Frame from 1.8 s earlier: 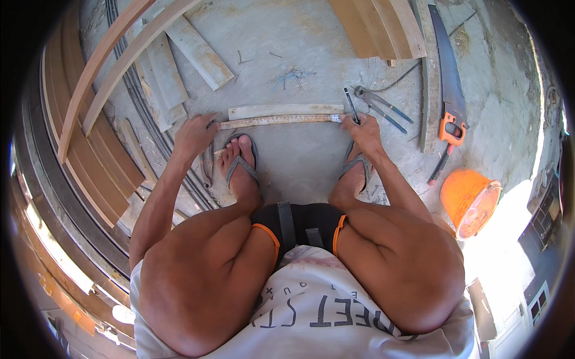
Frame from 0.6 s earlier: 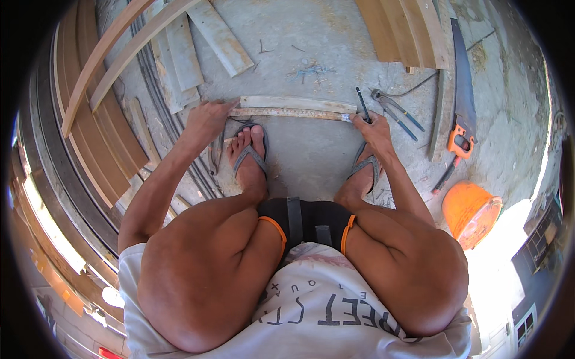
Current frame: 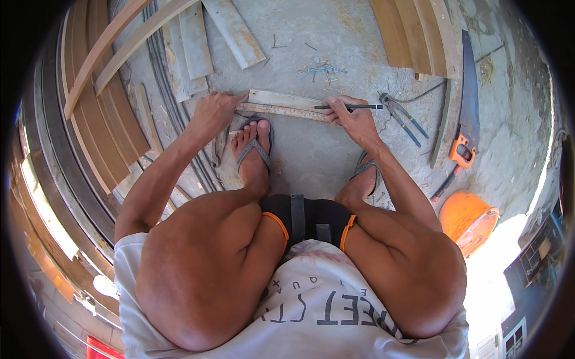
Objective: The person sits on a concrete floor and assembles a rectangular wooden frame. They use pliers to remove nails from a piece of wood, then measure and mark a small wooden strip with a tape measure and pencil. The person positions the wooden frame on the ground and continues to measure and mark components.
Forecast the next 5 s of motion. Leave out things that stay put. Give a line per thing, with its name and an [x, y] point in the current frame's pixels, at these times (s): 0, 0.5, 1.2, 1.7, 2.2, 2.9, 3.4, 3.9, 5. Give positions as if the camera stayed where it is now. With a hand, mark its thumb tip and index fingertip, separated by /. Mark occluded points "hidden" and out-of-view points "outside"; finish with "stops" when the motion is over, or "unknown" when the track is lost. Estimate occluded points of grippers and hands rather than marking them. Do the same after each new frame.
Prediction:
tape measure: [283, 110] [281, 110] [281, 110] [286, 113] [288, 105] [278, 102] [278, 103] [278, 102] [266, 132]
black pencil: [349, 107] [343, 113] [341, 112] [367, 105] [376, 99] [339, 103] [341, 103] [343, 100] [320, 148]
short pale wooden strip: [301, 101] [299, 101] [299, 101] [302, 102] [305, 101] [294, 97] [293, 97] [294, 97] [284, 123]
left hand: [233, 105]/[246, 93] [230, 104]/[247, 92] [231, 105]/[246, 92] [234, 104]/[246, 92] [233, 98]/[244, 90] [235, 96]/[245, 90] [234, 96]/[245, 89] [233, 97]/[246, 90] [229, 119]/[244, 106]
right hand: [330, 98]/[324, 107] [321, 111]/[318, 108] [320, 112]/[318, 110] [344, 97]/[339, 97] [354, 92]/[349, 91] [318, 103]/[315, 102] [319, 103]/[318, 102] [321, 101]/[319, 100] [310, 143]/[312, 130]

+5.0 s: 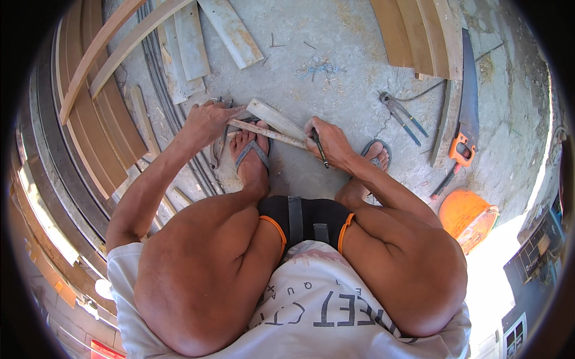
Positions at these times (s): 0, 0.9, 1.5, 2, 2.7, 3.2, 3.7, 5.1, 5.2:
tape measure: [265, 132] [216, 131] [241, 66] [291, 87] [291, 88] [285, 86] stops
black pencil: [320, 148] [340, 148] [314, 132] [365, 117] [359, 116] [352, 110] [360, 109] [442, 100] [439, 97]
short pale wooden strip: [283, 123] [286, 140] [280, 112] [326, 94] [325, 95] [318, 93] [312, 95] [308, 93] [308, 93]
long weathered gray wooden batten: [454, 83] [454, 83] [454, 83] [454, 83] [454, 83] [454, 83] [454, 83] outside [459, 2]
left hand: [227, 120]/[242, 107] [160, 132]/[160, 133] [181, 120]/[182, 124] [227, 100]/[225, 96] [228, 89]/[232, 87] [213, 95]/[221, 90] [220, 99]/[235, 96] [229, 97]/[236, 93] [228, 99]/[235, 93]
right hand: [309, 143]/[311, 130] [317, 147]/[332, 131] [310, 135]/[309, 122] [357, 112]/[362, 95] [364, 104]/[369, 98] [361, 104]/[362, 92] [361, 101]/[365, 93] [433, 93]/[452, 96] [431, 93]/[451, 96]

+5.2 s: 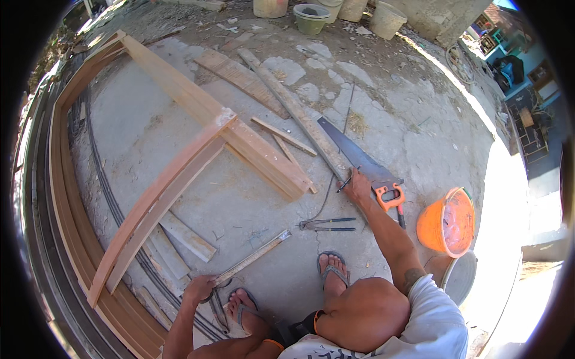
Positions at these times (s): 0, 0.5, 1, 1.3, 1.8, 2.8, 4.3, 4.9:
tape measure: [247, 260] [249, 256] [258, 253] [261, 247] [247, 257] [252, 260] [242, 268] [242, 267]
black pencil: [347, 181] [350, 178] [271, 187] [119, 245] [93, 329] [307, 216] [271, 229] [271, 230]
short pale wooden strip: [256, 258] [256, 258] hidden hidden hidden [254, 253] [245, 261] [245, 260]
long weathered gray wooden batten: [296, 108] [288, 100] [94, 171] [72, 266] [87, 336] hidden hidden hidden
left hand: [214, 282]/[217, 277] [218, 280]/[219, 275] [227, 277]/[227, 272] [234, 272]/[232, 267] [226, 253]/[222, 245] [217, 283]/[222, 277] stops
right hand: [339, 185]/[353, 171] [338, 182]/[352, 165] [245, 209]/[248, 166] [108, 268]/[122, 248] [86, 337]/[93, 321] [292, 226]/[290, 223] [261, 247]/[262, 247] [261, 248]/[262, 247]

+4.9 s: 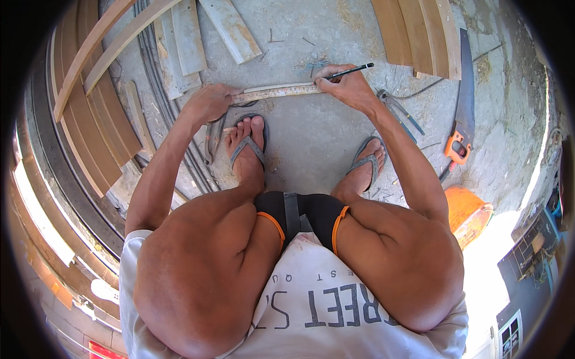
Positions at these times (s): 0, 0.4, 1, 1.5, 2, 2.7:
tape measure: [276, 92] [276, 93] [277, 95] [276, 95] [279, 104] [278, 108]

